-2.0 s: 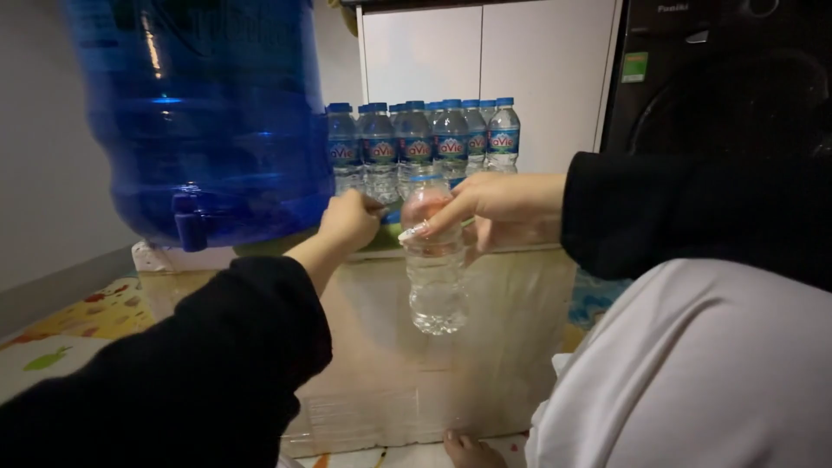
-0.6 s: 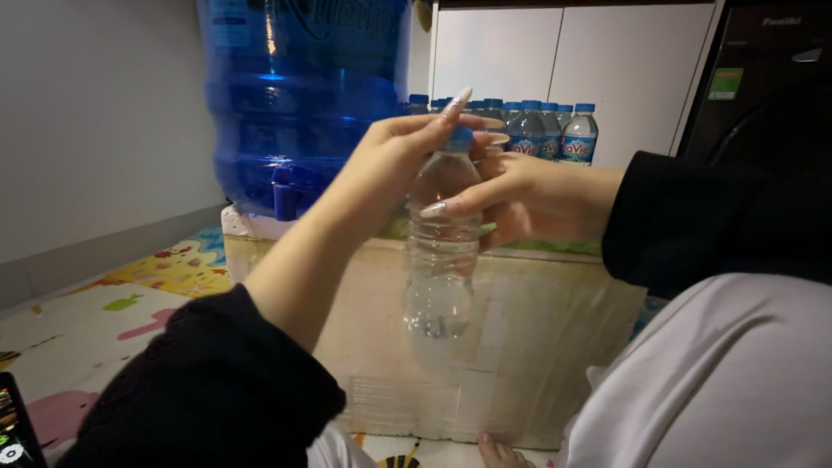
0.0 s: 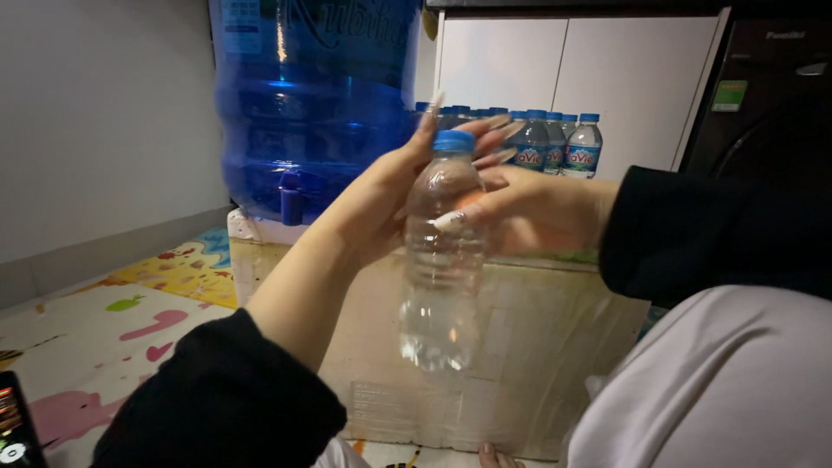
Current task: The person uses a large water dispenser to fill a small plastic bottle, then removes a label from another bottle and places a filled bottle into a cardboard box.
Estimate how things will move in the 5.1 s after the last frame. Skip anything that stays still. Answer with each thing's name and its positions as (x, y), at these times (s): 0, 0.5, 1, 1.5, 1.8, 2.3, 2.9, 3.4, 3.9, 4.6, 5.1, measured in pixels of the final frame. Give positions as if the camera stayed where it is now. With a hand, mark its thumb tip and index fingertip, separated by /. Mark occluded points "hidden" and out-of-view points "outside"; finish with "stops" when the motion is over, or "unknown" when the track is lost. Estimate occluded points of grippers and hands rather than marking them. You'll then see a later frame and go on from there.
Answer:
small clear plastic bottle: (443, 257) (442, 253) (435, 248) (432, 228) (439, 244) (449, 257) (447, 251) (448, 255) (445, 254) (447, 234) (460, 255)
blue bottle cap: (454, 142) (425, 157) (446, 140) (438, 129) (430, 151) (462, 144) (457, 137) (430, 160) (453, 145) (454, 143) (443, 153)
left hand: (438, 113)/(500, 120) (467, 137)/(434, 175) (450, 112)/(494, 137) (465, 126)/(440, 139) (474, 134)/(461, 167) (453, 122)/(478, 98) (431, 110)/(509, 131) (472, 138)/(438, 166) (454, 113)/(494, 155) (449, 123)/(448, 158) (486, 132)/(462, 162)
right hand: (456, 219)/(415, 209) (415, 219)/(426, 214) (446, 219)/(406, 196) (435, 191)/(418, 192) (429, 217)/(423, 209) (462, 223)/(429, 203) (464, 217)/(426, 215) (427, 227)/(432, 223) (453, 216)/(413, 186) (442, 205)/(426, 199) (441, 227)/(441, 215)

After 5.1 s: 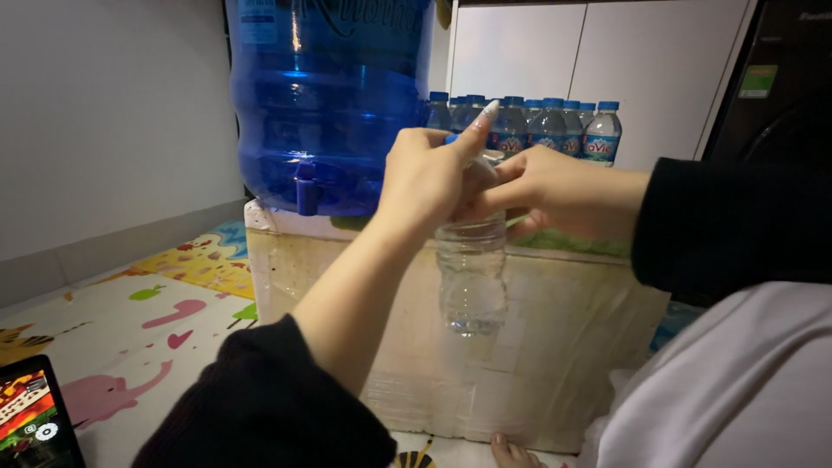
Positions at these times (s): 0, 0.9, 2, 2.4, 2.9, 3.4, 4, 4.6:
small clear plastic bottle: (471, 244) (496, 209) (478, 159) (509, 145) stops
blue bottle cap: (454, 140) (510, 120) (484, 94) (514, 82) stops
blue LaVie bottle label: hidden hidden (541, 198) (515, 178) (505, 196) (497, 213) (504, 211) (504, 211)
left hand: (497, 119)/(473, 150) (501, 140)/(490, 132) (498, 180)/(452, 116) (509, 165)/(518, 119) (487, 183)/(485, 154) (482, 217)/(471, 211) (510, 192)/(500, 195) (486, 180)/(472, 200)
right hand: (451, 217)/(451, 205) (493, 180)/(481, 182) (539, 198)/(540, 170) (540, 172)/(522, 162) (547, 174)/(519, 168) (537, 169)/(508, 180) (528, 183)/(521, 200) (534, 176)/(527, 192)

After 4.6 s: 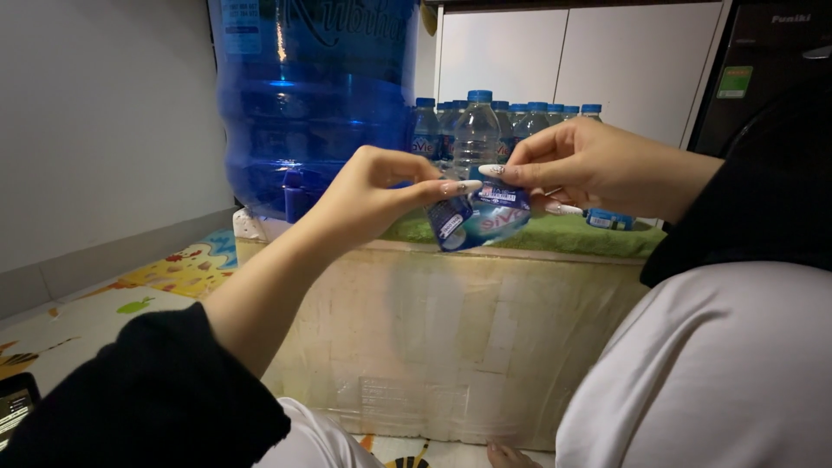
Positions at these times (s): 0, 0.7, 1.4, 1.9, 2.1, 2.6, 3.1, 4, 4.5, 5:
small clear plastic bottle: (476, 153) (476, 153) (472, 153) (462, 177) (458, 207) (469, 209) (443, 194) (488, 203) (482, 209) (477, 203)
blue bottle cap: (480, 96) (480, 96) (476, 92) (462, 101) (454, 126) (462, 122) (448, 97) (530, 87) (520, 109) (510, 109)
blue LaVie bottle label: (478, 214) (492, 205) (506, 214) (525, 193) (520, 206) (509, 203) (480, 176) (509, 179) (497, 194) (485, 195)
left hand: (458, 187)/(448, 205) (396, 182)/(416, 179) (428, 146)/(433, 150) (456, 175)/(470, 175) (423, 179)/(475, 189) (463, 180)/(483, 194) (410, 166)/(478, 184) (463, 200)/(510, 221) (443, 172)/(490, 205) (504, 244)/(483, 228)
right hand: (506, 181)/(502, 196) (519, 164)/(507, 175) (524, 188)/(492, 178) (517, 146)/(497, 141) (506, 161)/(487, 153) (504, 178)/(495, 149) (510, 177)/(506, 155) (534, 179)/(463, 132) (498, 193)/(474, 159) (483, 189)/(461, 154)

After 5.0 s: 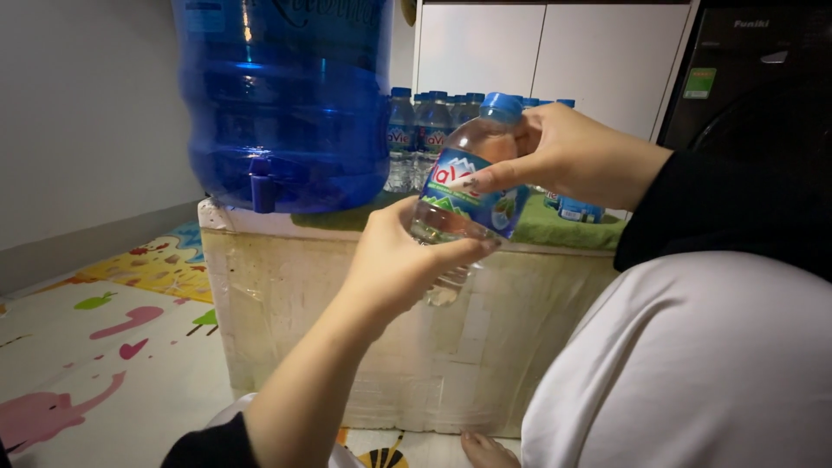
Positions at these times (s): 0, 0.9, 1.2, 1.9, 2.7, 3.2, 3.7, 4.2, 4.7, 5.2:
small clear plastic bottle: (468, 202) (392, 196) (400, 195) (415, 194) (408, 198) (420, 205) (424, 206) (424, 203) (419, 206) (416, 191)
blue bottle cap: (502, 107) (395, 81) (406, 65) (450, 45) (411, 39) (437, 31) (440, 36) (433, 44) (423, 55) (426, 45)
blue LaVie bottle label: (473, 192) (405, 177) (407, 169) (422, 162) (413, 170) (422, 183) (425, 183) (424, 172) (419, 172) (418, 154)
left hand: (493, 243)/(471, 226) (403, 219)/(431, 218) (388, 219)/(442, 208) (368, 209)/(466, 201) (363, 233)/(455, 222) (395, 258)/(486, 227) (404, 259)/(474, 239) (389, 252)/(474, 223) (387, 249)/(469, 223) (356, 231)/(442, 205)
right hand: (473, 187)/(449, 151) (469, 191)/(470, 196) (469, 181)/(472, 186) (471, 181)/(444, 180) (466, 174)/(469, 193) (481, 177)/(452, 192) (481, 180)/(472, 199) (475, 165)/(452, 186) (469, 163)/(454, 182) (478, 144)/(520, 182)

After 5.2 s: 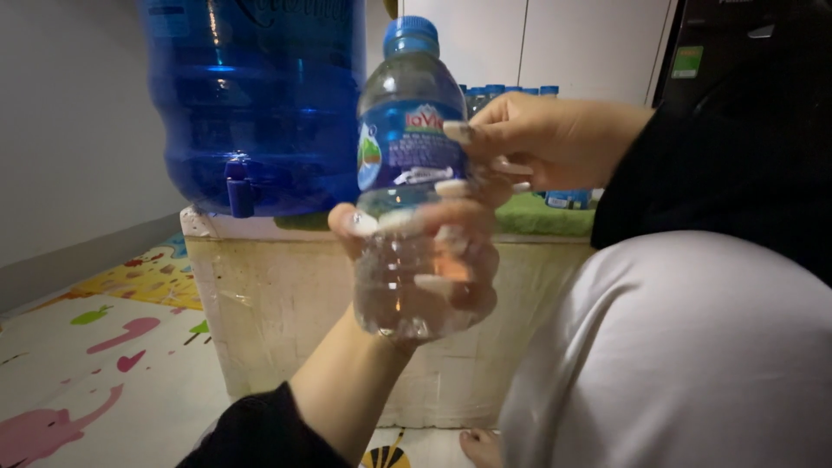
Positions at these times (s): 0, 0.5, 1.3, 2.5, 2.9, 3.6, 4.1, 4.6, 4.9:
small clear plastic bottle: (410, 186) (440, 189) (436, 184) (417, 197) (431, 197) (434, 206) (438, 208) (432, 213) (422, 213)
blue bottle cap: (411, 35) (472, 47) (451, 82) (421, 93) (436, 95) (443, 102) (441, 110) (436, 112) (430, 110)
blue LaVie bottle label: (410, 148) (447, 141) (439, 166) (417, 176) (428, 180) (433, 187) (437, 192) (432, 198) (421, 193)
left hand: (351, 230)/(437, 198) (366, 190)/(560, 201) (425, 143)/(452, 150) (433, 175)/(457, 213) (456, 190)/(463, 190) (459, 191)/(475, 193) (468, 185)/(458, 200) (449, 186)/(467, 190) (439, 188)/(453, 194)
right hand: (470, 135)/(515, 172) (490, 126)/(398, 100) (443, 138)/(424, 142) (438, 120)/(422, 154) (428, 165)/(419, 156) (444, 157)/(429, 163) (435, 172)/(432, 166) (437, 169)/(413, 166) (442, 156)/(411, 165)

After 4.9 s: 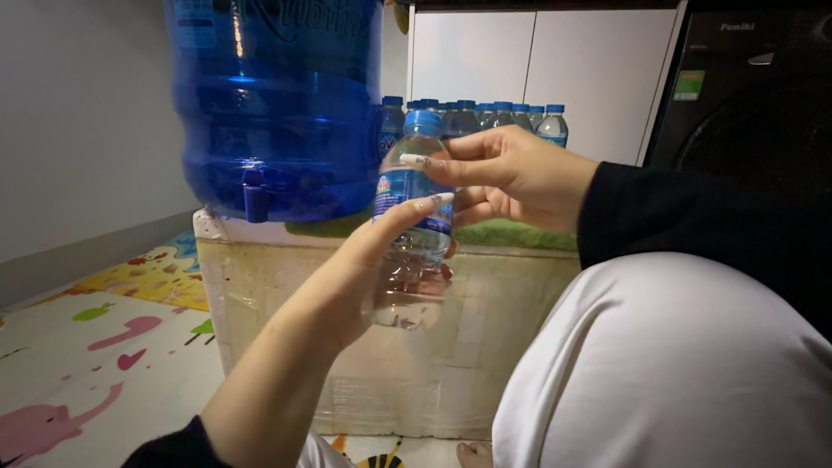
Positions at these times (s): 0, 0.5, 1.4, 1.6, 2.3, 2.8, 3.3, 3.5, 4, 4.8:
small clear plastic bottle: (413, 222) (423, 216) (423, 231) (425, 231) (427, 230) (417, 228) (438, 223) (446, 222) (423, 225) (484, 148)
blue bottle cap: (424, 122) (432, 114) (435, 134) (440, 136) (441, 133) (430, 130) (458, 120) (467, 120) (436, 127) (502, 78)
blue LaVie bottle label: (413, 203) (422, 198) (425, 210) (428, 212) (428, 209) (421, 205) (440, 202) (448, 202) (423, 203) (486, 150)
left hand: (430, 199)/(445, 205) (442, 198)/(455, 205) (444, 202)/(466, 222) (447, 204)/(468, 227) (450, 202)/(468, 225) (437, 197)/(455, 222) (470, 206)/(485, 206) (475, 216)/(490, 222) (460, 220)/(471, 222) (502, 195)/(451, 122)
right hand: (434, 167)/(405, 175) (415, 174)/(416, 177) (422, 182)/(424, 184) (425, 182)/(419, 182) (424, 176)/(420, 176) (437, 136)/(413, 164) (438, 171)/(440, 174) (452, 172)/(450, 179) (423, 186)/(413, 187) (474, 96)/(507, 112)

